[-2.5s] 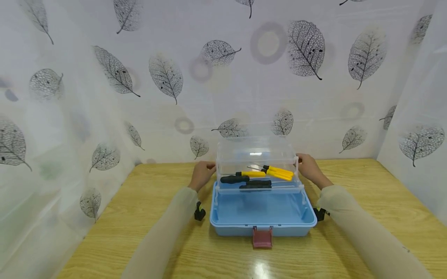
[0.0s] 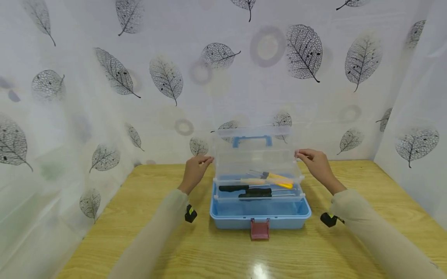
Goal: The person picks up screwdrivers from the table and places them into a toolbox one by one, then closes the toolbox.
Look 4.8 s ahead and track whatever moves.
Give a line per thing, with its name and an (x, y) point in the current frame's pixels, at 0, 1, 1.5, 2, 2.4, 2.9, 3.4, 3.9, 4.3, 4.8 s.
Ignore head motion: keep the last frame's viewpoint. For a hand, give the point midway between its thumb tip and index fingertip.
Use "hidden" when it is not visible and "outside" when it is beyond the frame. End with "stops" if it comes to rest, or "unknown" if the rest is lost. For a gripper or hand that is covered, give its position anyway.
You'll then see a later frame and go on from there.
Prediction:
left hand: (212, 159) (211, 169) (210, 173) (209, 176) (209, 178) (210, 182) (210, 186) (211, 191) stops
right hand: (296, 153) (301, 165) (303, 169) (304, 173) (305, 175) (305, 179) (307, 182) (305, 187) stops

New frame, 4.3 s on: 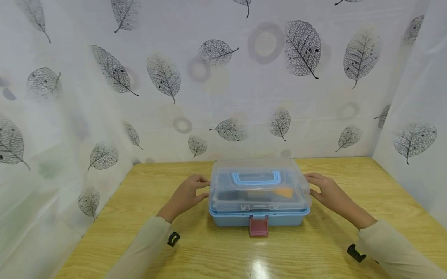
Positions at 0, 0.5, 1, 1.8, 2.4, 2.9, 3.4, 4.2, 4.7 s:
left hand: (210, 190) (210, 191) (210, 192) (208, 185) (224, 186) (229, 189) stops
right hand: (304, 186) (304, 187) (305, 188) (305, 187) (282, 196) (254, 237) (254, 237) (253, 230) (251, 213)

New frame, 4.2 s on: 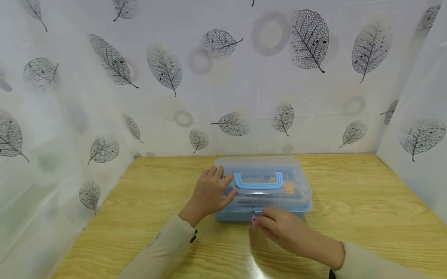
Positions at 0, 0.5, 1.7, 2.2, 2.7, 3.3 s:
right hand: (255, 227) (254, 210) stops

